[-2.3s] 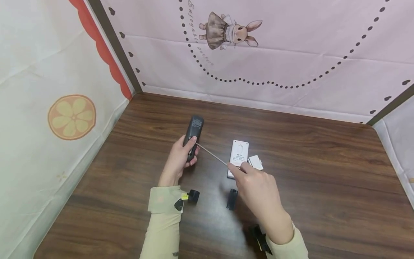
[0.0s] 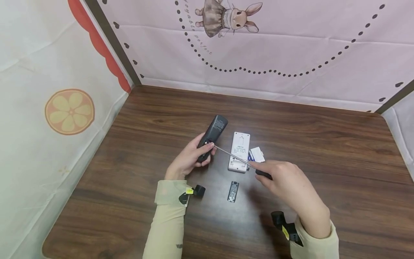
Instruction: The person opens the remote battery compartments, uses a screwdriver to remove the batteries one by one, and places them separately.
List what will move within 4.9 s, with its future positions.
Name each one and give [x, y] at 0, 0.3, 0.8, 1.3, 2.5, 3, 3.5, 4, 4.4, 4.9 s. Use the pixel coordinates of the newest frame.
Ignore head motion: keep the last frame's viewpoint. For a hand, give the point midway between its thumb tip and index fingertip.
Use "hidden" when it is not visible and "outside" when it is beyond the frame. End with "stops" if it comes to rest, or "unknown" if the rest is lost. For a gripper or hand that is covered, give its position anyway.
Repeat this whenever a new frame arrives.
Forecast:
black remote control: [212, 137] [208, 137] [202, 130] [205, 130] [205, 131] [201, 130] stops
long screwdriver with black handle: [243, 160] [240, 160] [230, 165] [231, 164] [234, 165] [230, 163] stops
left hand: [206, 139] [202, 137] [194, 128] [201, 134] [202, 131] [199, 130] [196, 129] [195, 129] stops
right hand: [243, 169] [241, 168] [234, 173] [234, 172] [232, 170] [230, 169] [229, 168] [229, 168] [228, 168] [226, 169]

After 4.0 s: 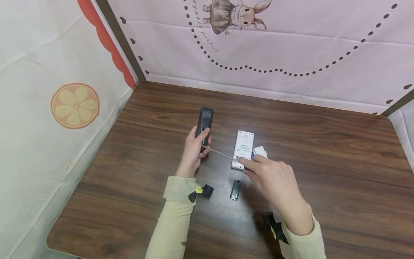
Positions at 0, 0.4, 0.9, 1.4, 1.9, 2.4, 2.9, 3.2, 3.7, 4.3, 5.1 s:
black remote control: [203, 129] [204, 129] [203, 129] [202, 130] [204, 131] [210, 131] [213, 134] [214, 135] [215, 135] [215, 135] [211, 131]
long screwdriver with black handle: [234, 160] [233, 159] [232, 160] [231, 158] [235, 156] [243, 152] [243, 154] [246, 156] [248, 156] [249, 155] [260, 145]
green and black battery: hidden [205, 139] [203, 137] [202, 136] [204, 137] [209, 140] [210, 144] [211, 146] [211, 146] [211, 144] [212, 140]
green and black battery: hidden hidden [200, 138] [199, 138] [201, 139] [206, 142] [207, 145] [207, 147] [207, 147] [208, 147] hidden
left hand: [199, 127] [199, 127] [196, 127] [195, 126] [197, 128] [202, 129] [207, 133] stops
right hand: [233, 166] [232, 166] [230, 168] [234, 168] [237, 165] [244, 161] [245, 163] [248, 164] [249, 164] [250, 163] [261, 156]

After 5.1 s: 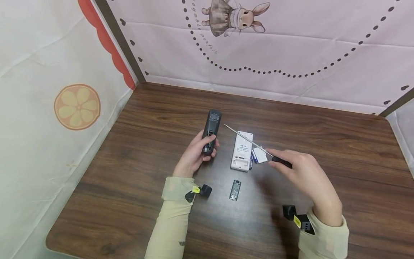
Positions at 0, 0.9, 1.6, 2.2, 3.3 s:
black remote control: [211, 132] [217, 132] [223, 137] [224, 137] [211, 138]
long screwdriver with black handle: [259, 147] [263, 143] [260, 149] [260, 149] [274, 145]
green and black battery: [211, 142] [220, 140] [222, 149] [223, 140] [223, 140]
left hand: [207, 133] [209, 137] [213, 141] [213, 143] [203, 141]
right hand: [259, 157] [263, 153] [261, 159] [261, 159] [269, 157]

